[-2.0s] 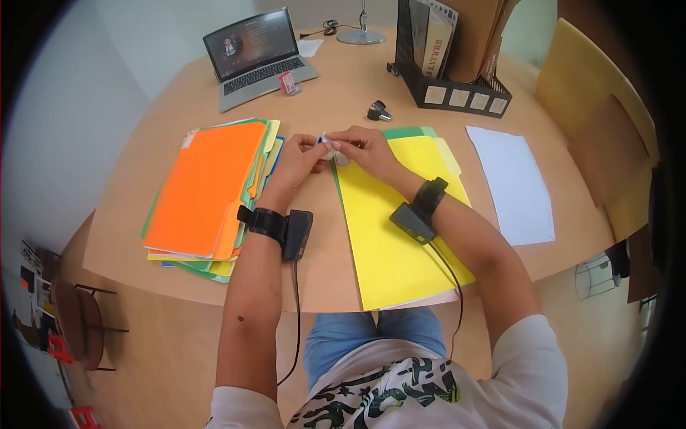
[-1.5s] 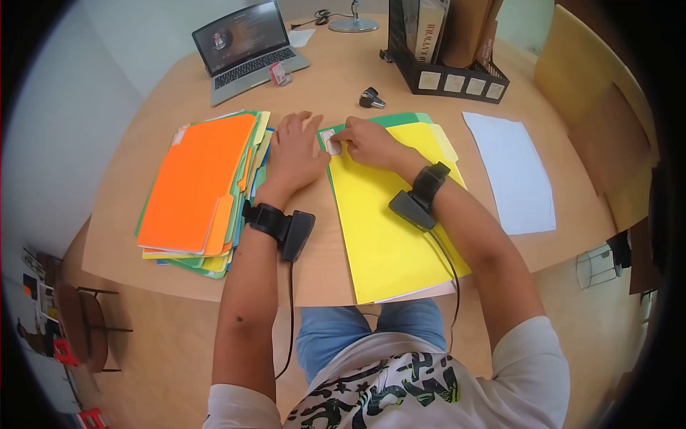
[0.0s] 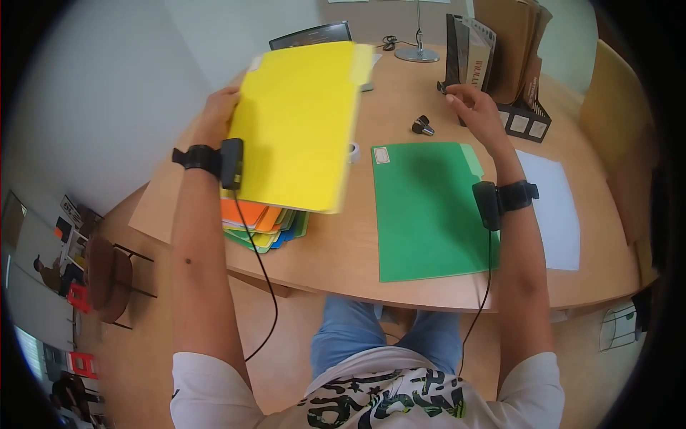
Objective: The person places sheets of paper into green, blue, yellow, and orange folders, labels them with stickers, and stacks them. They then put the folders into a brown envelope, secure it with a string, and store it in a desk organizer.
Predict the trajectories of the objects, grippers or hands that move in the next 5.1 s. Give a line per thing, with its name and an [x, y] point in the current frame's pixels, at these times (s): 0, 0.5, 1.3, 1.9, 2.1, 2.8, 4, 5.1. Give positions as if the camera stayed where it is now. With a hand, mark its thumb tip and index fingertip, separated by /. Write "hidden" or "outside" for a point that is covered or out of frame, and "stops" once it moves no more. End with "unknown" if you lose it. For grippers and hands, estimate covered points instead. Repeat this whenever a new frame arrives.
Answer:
yellow folder: [297, 127] [261, 167] stops
green folder: [431, 210] [431, 210] [443, 219] [435, 212] [391, 203] [368, 204] [359, 202] [362, 209]
white sheet of paper: [554, 209] [554, 209] [537, 207] [549, 187] [554, 158] [442, 214] [429, 222] [425, 229]
left hand: [245, 93]/[250, 90] [220, 146]/[220, 146] [416, 189]/[406, 143] [386, 126]/[390, 125] [351, 121]/[364, 121] [350, 124]/[361, 125] [359, 120]/[368, 124] [375, 127]/[380, 135]
right hand: [448, 99]/[450, 92] [460, 158]/[461, 151] [551, 180]/[565, 172] [582, 176]/[584, 181] [595, 159]/[588, 158] [479, 185]/[477, 188] [467, 273]/[450, 236] [411, 132]/[422, 115]

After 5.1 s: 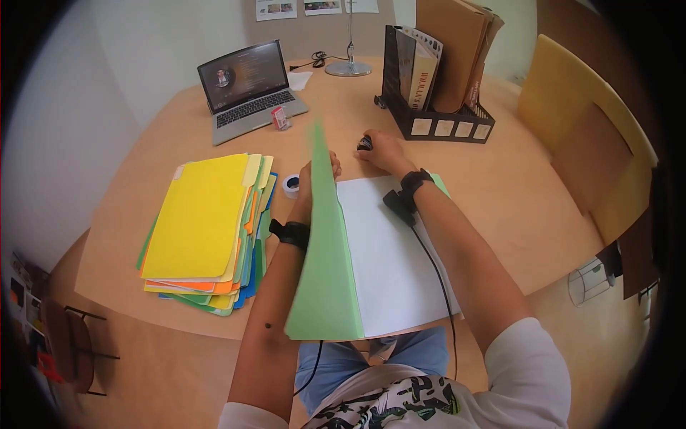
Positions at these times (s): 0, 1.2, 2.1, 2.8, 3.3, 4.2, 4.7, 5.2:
green folder: [334, 257] [336, 260] [403, 264] [403, 264] [403, 264] [418, 256] [381, 221] [197, 237]
roll of label stickers: [292, 186] hidden hidden [336, 179] [305, 175] [297, 182] stops
left hand: [323, 157]/[329, 165] [325, 151]/[337, 152] [323, 181]/[321, 155] [338, 179]/[333, 167] [308, 173]/[296, 156] [346, 183]/[341, 173] [325, 167]/[312, 136] [162, 227]/[154, 218]
right hand: [357, 155]/[367, 135] [365, 149]/[365, 136] [383, 177]/[378, 172] [346, 190]/[337, 174] [354, 195]/[344, 195] [458, 180]/[451, 180] [435, 163]/[424, 156] [242, 220]/[250, 203]

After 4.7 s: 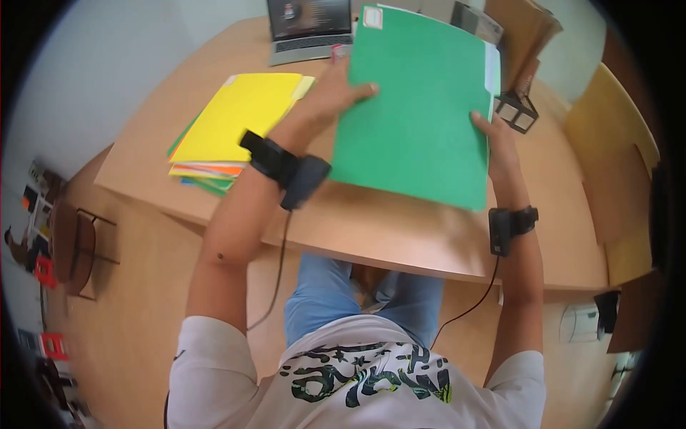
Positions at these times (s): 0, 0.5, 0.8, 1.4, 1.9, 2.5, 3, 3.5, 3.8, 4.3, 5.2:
green folder: [418, 107] [239, 127] [237, 128] [294, 200] [339, 204] [508, 143] [526, 121] [534, 114] [564, 123] [544, 111] [503, 113]
stack of colored folders: [230, 139] [230, 139] [248, 142] [302, 207] [333, 201] [463, 119] [478, 108] [482, 107] [488, 115] [481, 114] [470, 107]
left hand: [375, 84]/[370, 59] [204, 121]/[196, 114] [211, 121]/[207, 132] [232, 219]/[238, 209] [255, 234]/[230, 198] [406, 112]/[381, 66] [429, 109]/[382, 56] [449, 79]/[410, 28] [457, 85]/[400, 11] [448, 88]/[407, 28] [420, 119]/[405, 106]
right hand: [474, 113]/[465, 106] [286, 120]/[296, 110] [285, 112]/[297, 115] [346, 176]/[344, 177] [407, 215]/[405, 168] [507, 166]/[515, 129] [520, 154]/[528, 125] [586, 119]/[601, 87] [496, 112]/[505, 30] [477, 91]/[483, 14] [524, 152]/[533, 122]

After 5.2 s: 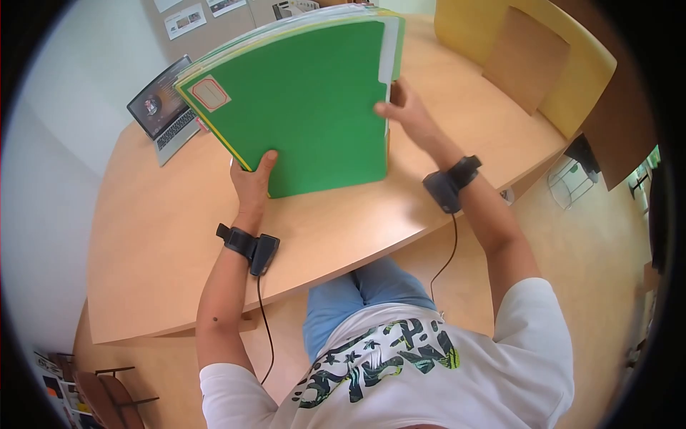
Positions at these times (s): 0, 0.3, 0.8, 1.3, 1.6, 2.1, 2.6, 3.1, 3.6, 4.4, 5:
green folder: [305, 107] [296, 104] [294, 110] [341, 145] [364, 172] [352, 187] [348, 189] [338, 185] [340, 183] [296, 213] [271, 216]
roll of label stickers: [237, 162] [237, 162] [237, 162] [237, 162] [237, 162] [246, 147] stops
small black stapler: [281, 118] [281, 118] [281, 118] [281, 118] [281, 118] [281, 118] [291, 115] [250, 126] [265, 127] stops
stack of colored folders: [305, 105] [296, 102] [294, 108] [342, 147] [366, 175] [354, 190] [350, 192] [340, 186] [340, 186] [295, 215] [270, 219]
left hand: [274, 147]/[261, 142] [263, 146]/[249, 144] [269, 150]/[244, 142] [316, 171]/[315, 166] [329, 207]/[332, 218] [246, 152]/[247, 138] [290, 124]/[292, 104] [248, 121]/[236, 107] [285, 184]/[261, 174] [244, 235]/[231, 216] [225, 238]/[218, 220]
right hand: [377, 106]/[377, 68] [346, 125]/[352, 90] [342, 134]/[348, 99] [388, 148]/[389, 142] [409, 167]/[409, 164] [392, 176]/[392, 167] [387, 175]/[387, 167] [378, 175]/[380, 166] [384, 176]/[382, 170] [342, 210]/[339, 199] [323, 215]/[335, 200]

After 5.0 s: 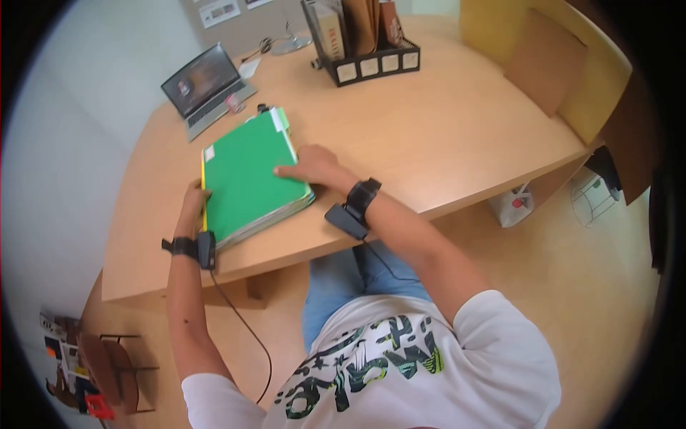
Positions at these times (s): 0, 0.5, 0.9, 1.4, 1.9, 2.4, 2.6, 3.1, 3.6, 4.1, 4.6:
brown string-tie envelopes: [361, 26] [361, 26] outside outside outside outside [467, 51] [449, 109] [455, 109] stops
left hand: [212, 190]/[212, 178] [207, 187]/[206, 179] [205, 186]/[203, 179] [206, 187]/[203, 178] [207, 186]/[201, 178] [206, 187]/[202, 179] [206, 187]/[203, 178] [206, 186]/[204, 180] [208, 186]/[207, 181] [213, 188]/[212, 194] [213, 189]/[220, 190]
right hand: [280, 173]/[300, 165] [336, 70]/[340, 74] outside outside outside outside [486, 77]/[471, 62] [432, 115]/[435, 106] [369, 119]/[373, 104] [298, 182]/[300, 169] [301, 180]/[301, 164]

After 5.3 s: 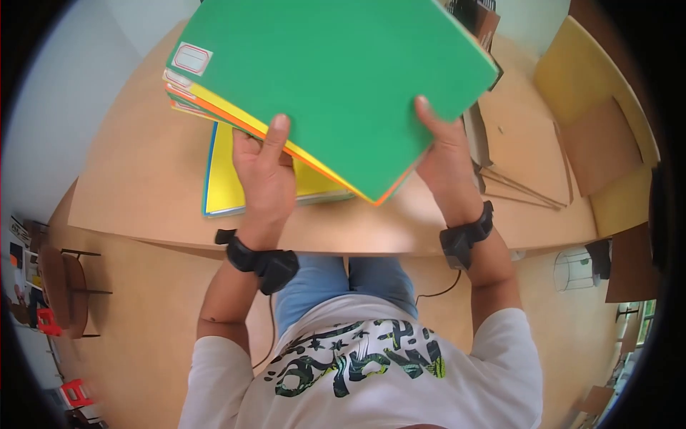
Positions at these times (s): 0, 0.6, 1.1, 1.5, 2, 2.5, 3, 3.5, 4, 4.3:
green folder: [338, 75] [340, 73] [341, 66] [307, 34] [298, 53] [303, 61] [302, 54] [340, 52] [341, 99] [363, 154]
stack of colored folders: [330, 88] [340, 68] [335, 60] [305, 38] [297, 57] [303, 64] [302, 57] [338, 56] [333, 98] [357, 136]
brown string-tie envelopes: [520, 145] [520, 145] [520, 145] [520, 145] [517, 149] [513, 146] [518, 146] [491, 139] [490, 138] [506, 149]
left hand: [274, 114]/[263, 91] [254, 84]/[250, 64] [249, 83]/[247, 71] [226, 65]/[235, 59] [232, 74]/[236, 68] [233, 75]/[238, 68] [229, 72]/[240, 67] [250, 67]/[251, 58] [284, 140]/[275, 129] [289, 188]/[270, 163]
right hand: [423, 96]/[418, 75] [412, 98]/[414, 74] [421, 95]/[419, 76] [488, 109]/[496, 95] [469, 108]/[472, 110] [474, 93]/[473, 96] [482, 134]/[486, 124] [468, 125]/[458, 98] [471, 137]/[466, 109] [467, 141]/[459, 127]

